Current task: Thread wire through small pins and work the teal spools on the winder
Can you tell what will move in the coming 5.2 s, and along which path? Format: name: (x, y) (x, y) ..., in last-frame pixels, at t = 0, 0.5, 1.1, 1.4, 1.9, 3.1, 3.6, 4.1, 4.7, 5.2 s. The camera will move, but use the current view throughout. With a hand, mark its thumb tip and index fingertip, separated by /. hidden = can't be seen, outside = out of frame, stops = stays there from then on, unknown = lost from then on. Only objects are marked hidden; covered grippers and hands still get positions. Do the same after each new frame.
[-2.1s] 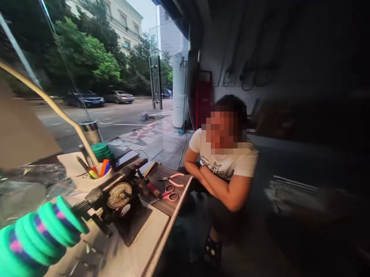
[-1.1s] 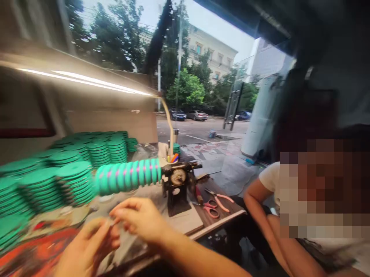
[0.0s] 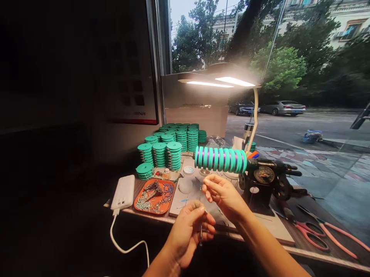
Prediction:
thin wire with small metal pins: (201, 229) (202, 231) (202, 231) (201, 233) (203, 198) (204, 195) (206, 194) (205, 226) (201, 221) (211, 195)
left hand: (206, 206)/(204, 211) (206, 209)/(205, 215) (206, 212)/(205, 219) (204, 215)/(204, 220) (203, 188)/(209, 191) (207, 190)/(208, 199) (207, 185)/(208, 194) (207, 203)/(207, 210) (204, 201)/(205, 205) (215, 197)/(217, 197)
right hand: (205, 180)/(206, 184) (204, 179)/(206, 183) (205, 179)/(206, 183) (205, 178)/(207, 183) (203, 181)/(207, 187) (203, 185)/(206, 192) (205, 184)/(206, 189) (203, 190)/(206, 196) (207, 188)/(206, 190) (211, 183)/(213, 189)

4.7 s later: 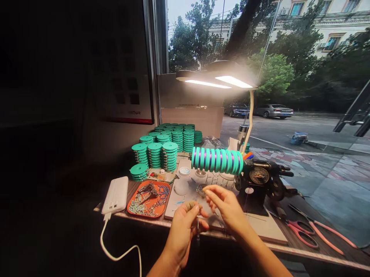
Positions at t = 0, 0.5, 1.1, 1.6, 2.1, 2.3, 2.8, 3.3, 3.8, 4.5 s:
thin wire with small metal pins: (198, 225) (208, 197) (208, 240) (206, 257) (213, 199) (213, 198) (207, 251) (206, 241) (209, 243) (205, 193)
left hand: (202, 204)/(202, 207) (212, 199)/(214, 199) (208, 226)/(213, 241) (209, 240)/(212, 257) (212, 194)/(219, 196) (215, 191)/(218, 198) (210, 217)/(214, 227) (208, 222)/(214, 233) (210, 226)/(212, 235) (212, 183)/(215, 189)
right hand: (204, 190)/(203, 192) (209, 185)/(210, 191) (209, 186)/(207, 187) (211, 183)/(210, 186) (210, 182)/(212, 187) (210, 182)/(211, 186) (210, 183)/(210, 186) stops

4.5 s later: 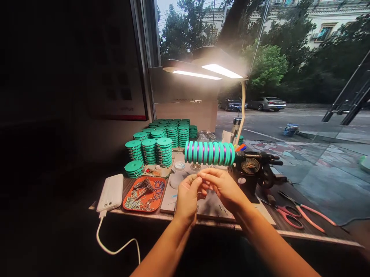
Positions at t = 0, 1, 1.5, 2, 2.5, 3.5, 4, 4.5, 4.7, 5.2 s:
thin wire with small metal pins: (197, 186) (199, 222) (199, 228) (198, 229) (202, 199) (200, 213) (199, 209) (199, 204) (200, 204) (201, 197)
left hand: (204, 176)/(207, 182) (202, 200)/(203, 208) (202, 203)/(203, 211) (200, 205)/(202, 214) (203, 177)/(207, 179) (202, 199)/(201, 203) (201, 200)/(204, 200) (201, 191)/(200, 193) (202, 191)/(202, 194) (205, 192)/(202, 197)
right hand: (201, 174)/(200, 178) (200, 175)/(200, 179) (200, 175)/(201, 178) (201, 175)/(201, 179) (202, 174)/(202, 179) (199, 182)/(202, 188) (198, 193)/(200, 200) (206, 171)/(205, 176) (210, 173)/(209, 178) (200, 188)/(201, 194)

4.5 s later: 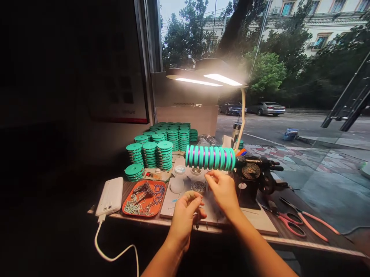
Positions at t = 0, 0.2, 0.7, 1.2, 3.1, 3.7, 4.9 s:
thin wire with small metal pins: (200, 209) (201, 209) (203, 202) (202, 201) (210, 207) (208, 269) (210, 196)
right hand: (207, 175)/(206, 180) (211, 177)/(210, 183) (201, 193)/(202, 199) (201, 194)/(205, 199) (208, 177)/(208, 181) (211, 183)/(213, 188) (209, 183)/(212, 187)

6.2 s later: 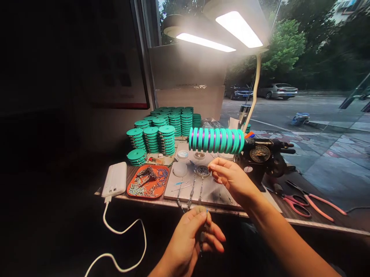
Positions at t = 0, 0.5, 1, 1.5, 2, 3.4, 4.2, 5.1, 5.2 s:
thin wire with small metal pins: (203, 229) (206, 230) (209, 182) (211, 172) (214, 188) (212, 221) (209, 223) (213, 175) (212, 177)
left hand: (207, 209)/(210, 222) (207, 213)/(209, 227) (211, 182)/(209, 174) (216, 163)/(218, 168) (216, 179)/(216, 186) (212, 198)/(215, 207) (210, 198)/(213, 204) (218, 163)/(219, 168) (218, 164)/(218, 170)
right hand: (209, 166)/(212, 169) (211, 164)/(213, 169) (209, 164)/(212, 168) (213, 160)/(211, 163) (212, 156)/(211, 160) (213, 157)/(213, 160) (213, 155)/(213, 159) (213, 160)/(213, 165) (213, 160)/(212, 165)

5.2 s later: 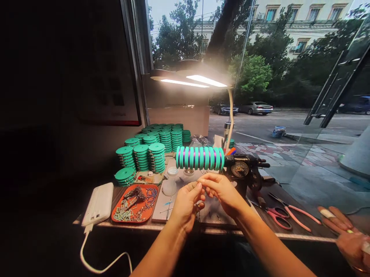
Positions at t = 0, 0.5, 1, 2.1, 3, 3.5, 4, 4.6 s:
thin wire with small metal pins: (199, 197) (197, 219) (197, 218) (196, 219) (196, 220) (202, 196) (206, 216) (205, 271)
left hand: (204, 183)/(205, 189) (200, 202)/(200, 209) (199, 210)/(201, 216) (198, 216)/(198, 217) (198, 209)/(196, 213) (204, 213)/(198, 197) (210, 222)/(213, 240) (209, 250)/(213, 273)
right hand: (199, 180)/(199, 184) (195, 185)/(199, 191) (194, 206)/(196, 213) (195, 208)/(198, 215) (200, 198)/(196, 201) (200, 184)/(202, 189) (205, 187)/(206, 194) (206, 189)/(208, 195)

